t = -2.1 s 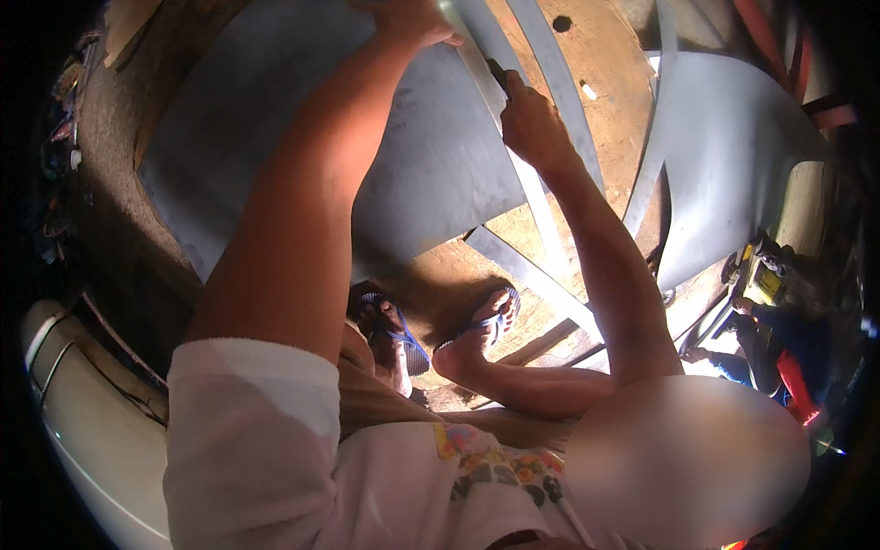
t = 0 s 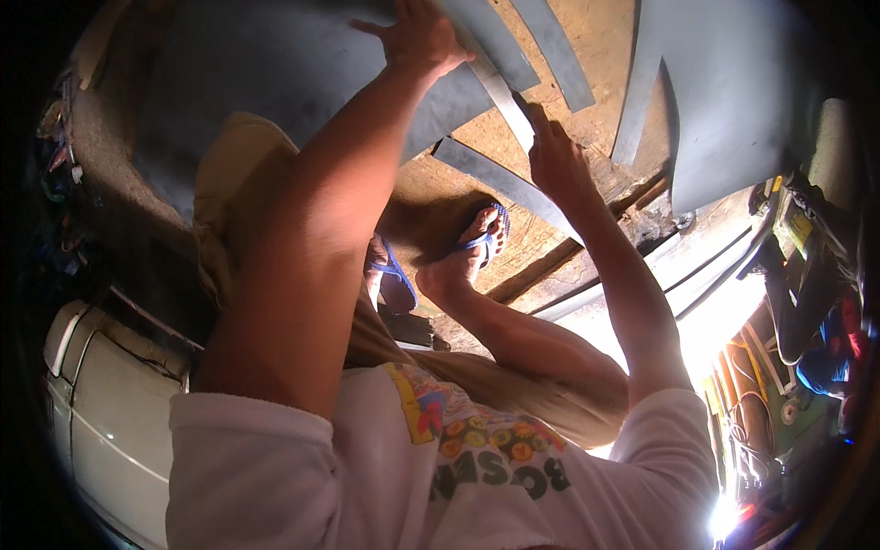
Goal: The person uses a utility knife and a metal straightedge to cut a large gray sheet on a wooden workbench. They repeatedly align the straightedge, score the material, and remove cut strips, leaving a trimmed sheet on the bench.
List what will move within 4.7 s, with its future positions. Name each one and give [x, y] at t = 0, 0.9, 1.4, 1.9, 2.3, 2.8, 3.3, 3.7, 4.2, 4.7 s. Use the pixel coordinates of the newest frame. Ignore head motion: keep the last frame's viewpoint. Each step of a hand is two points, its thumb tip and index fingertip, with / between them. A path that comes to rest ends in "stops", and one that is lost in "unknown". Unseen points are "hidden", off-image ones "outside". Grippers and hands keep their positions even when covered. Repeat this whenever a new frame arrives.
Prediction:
long metal straightedge: [463, 44] [434, 26] outside outside outside outside outside stops
utility knife: [525, 111] hidden hidden hidden hidden hidden [623, 85] stops
long gray strip: [484, 30] [484, 30] [484, 30] [484, 30] outside outside outside outside outside [587, 173]
left hand: [472, 52]/outside [448, 59]/[441, 21] outside outside outside outside outside outside outside outside
right hand: [538, 141]/[534, 107] [574, 65]/[574, 26] outside unknown

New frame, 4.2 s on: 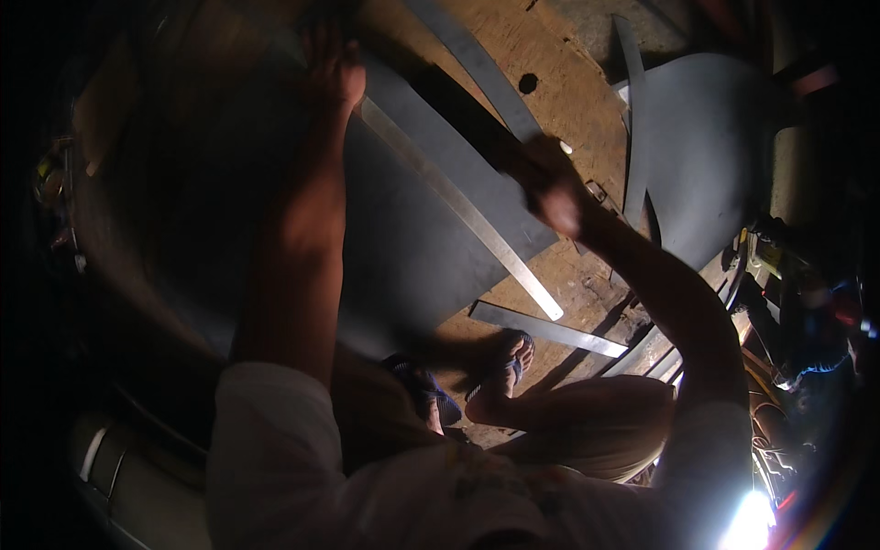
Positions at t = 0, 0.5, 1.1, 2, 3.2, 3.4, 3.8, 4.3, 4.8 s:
long gray strip: [484, 131] [586, 287] [629, 377] [531, 95] [531, 95] [531, 95] [531, 95] [517, 86] [498, 95]
left hand: [346, 41]/[328, 17] [347, 31]/[331, 9] [350, 31]/[328, 6] [363, 200]/[327, 173] [358, 197]/[319, 172] [358, 195]/[319, 169] [354, 198]/[316, 173] [358, 199]/[322, 173] [362, 199]/[326, 173]
right hand: [517, 179]/[494, 164] [631, 391]/[629, 383] [648, 406]/[646, 398] [739, 372]/[753, 342] [518, 270]/[544, 252] [512, 277]/[535, 259] [571, 215]/[596, 200] [582, 186]/[585, 176] [552, 205]/[573, 184]

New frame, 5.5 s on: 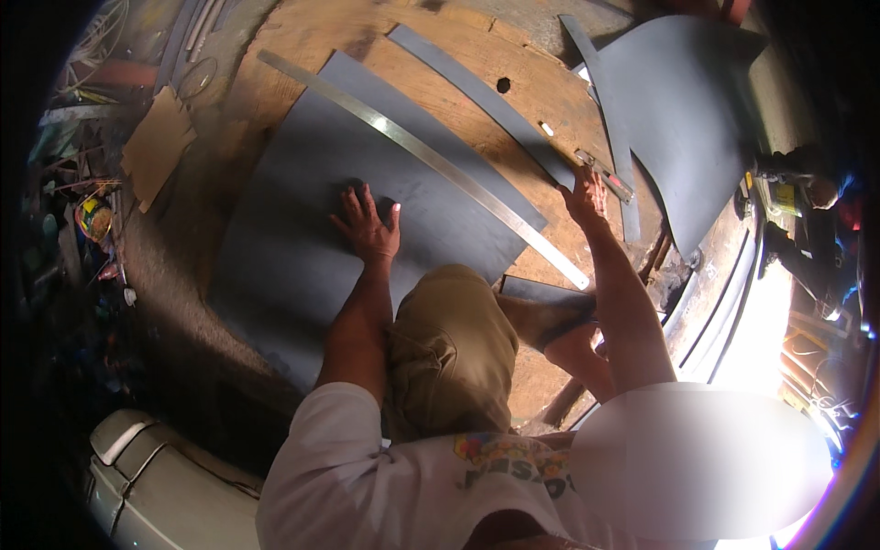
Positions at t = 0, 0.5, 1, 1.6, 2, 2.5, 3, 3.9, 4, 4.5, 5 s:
long gray strip: [491, 100] [489, 97] [502, 116] [502, 117] [501, 112] stops
right hand: [560, 186]/[573, 166] [560, 187]/[573, 164] [571, 209]/[591, 188] [578, 213]/[594, 195] [585, 212]/[597, 192] [584, 212]/[596, 190] [584, 213]/[595, 191] [584, 213]/[596, 195] [584, 212]/[597, 196] [584, 215]/[599, 191] [542, 250]/[557, 231]

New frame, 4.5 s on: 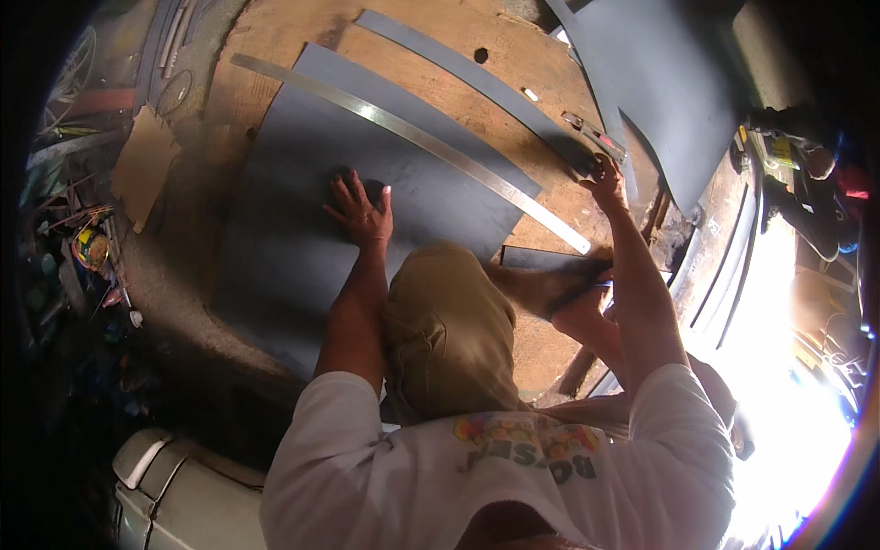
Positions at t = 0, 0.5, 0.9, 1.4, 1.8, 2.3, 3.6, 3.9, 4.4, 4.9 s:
long metal straightedge: [410, 133] [410, 133] [410, 133] [410, 133] [410, 133] [408, 143] [387, 177] stops
long gray strip: [481, 82] [485, 79] [485, 79] [485, 79] [477, 77] [480, 80] [432, 122] [431, 122] [429, 122] [437, 131]
left hand: [391, 185]/[355, 168] [395, 184]/[359, 168] [397, 181]/[361, 165] [386, 183]/[347, 162] [417, 178]/[404, 131] [432, 167]/[413, 137] [418, 104]/[374, 94] [418, 98]/[373, 89] [417, 95]/[369, 87] [413, 94]/[365, 84]
right hand: [584, 181]/[598, 156] [545, 219]/[558, 199] [654, 179]/[654, 146] [582, 189]/[588, 162] [560, 155]/[568, 126] [554, 170]/[559, 144] [531, 213]/[542, 181] stops

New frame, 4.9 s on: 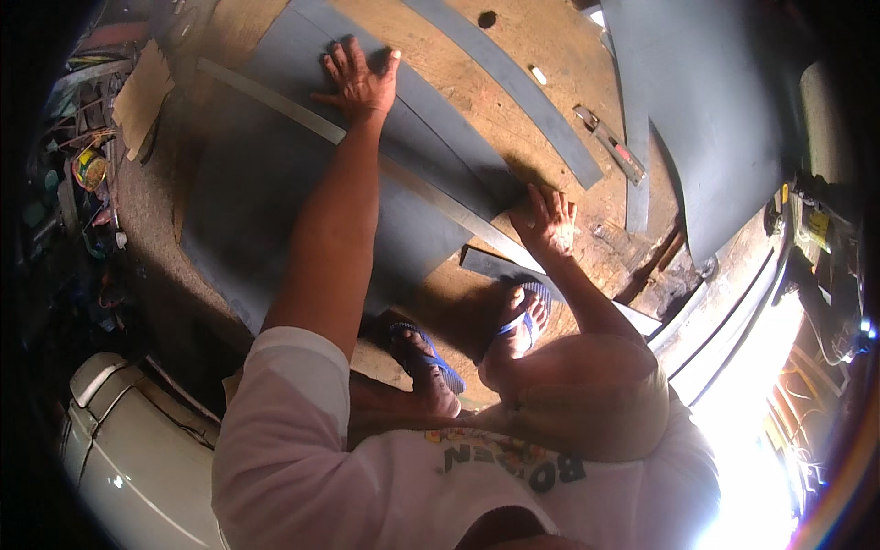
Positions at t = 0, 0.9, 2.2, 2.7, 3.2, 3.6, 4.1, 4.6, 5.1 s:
long gray strip: [417, 99] [419, 97] [421, 101] [418, 98] [420, 99] [423, 98] [437, 112] [434, 112] [442, 117]
small white chalk piece: [538, 74] [538, 74] [538, 74] [538, 74] [538, 74] [538, 74] [537, 73] [535, 72] [533, 167]
right hand: [512, 216]/[531, 184] [510, 212]/[529, 183] [512, 213]/[530, 181] [508, 211]/[527, 183] [507, 213]/[528, 180] [541, 149]/[552, 128] [542, 76]/[539, 64] [537, 74]/[539, 71] [521, 151]/[514, 141]

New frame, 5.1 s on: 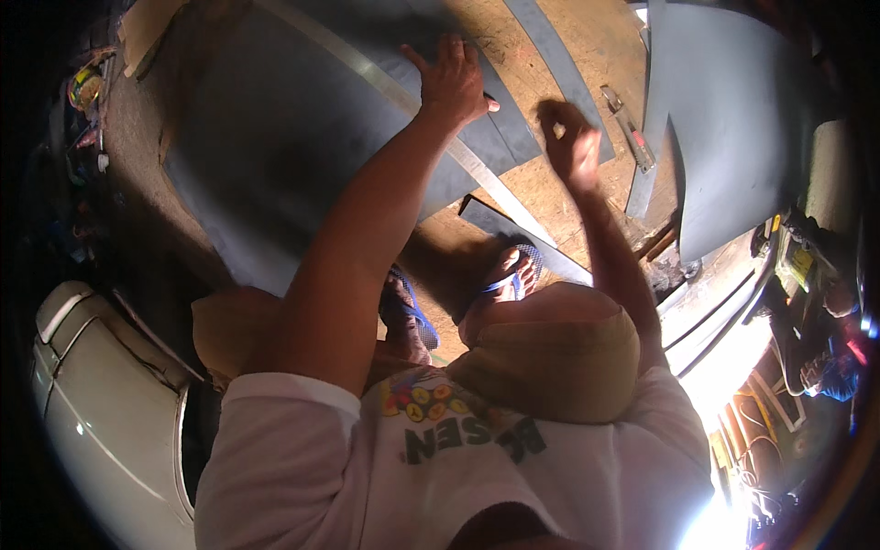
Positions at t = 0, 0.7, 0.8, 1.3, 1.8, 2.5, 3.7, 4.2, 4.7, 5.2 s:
long metal straightedge: [411, 106] [411, 106] [411, 106] [411, 106] [411, 106] [411, 106] [411, 106] [411, 106] [367, 83] [398, 65]
long gray strip: [470, 66] [477, 69] [475, 69] [476, 70] [468, 43] [461, 24] [482, 19] [454, 19] outside [597, 22]
small white chalk piece: [558, 129] [515, 151] [513, 149] [509, 146] [551, 170] outside hidden hidden hidden [579, 53]
left hand: [492, 102]/[462, 47] [498, 103]/[472, 45] [498, 102]/[471, 45] [498, 103]/[471, 45] [505, 90]/[472, 40] [445, 8]/outside [459, 8]/outside [442, 11]/outside [421, 80]/[365, 52] [428, 75]/[381, 37]
right hand: [546, 114]/[542, 103] [513, 159]/[514, 160] [513, 156]/[512, 157] [511, 156]/[511, 158] [552, 174]/[555, 172] outside outside [501, 92]/[526, 63] [568, 71]/[589, 54] [531, 216]/[556, 191]

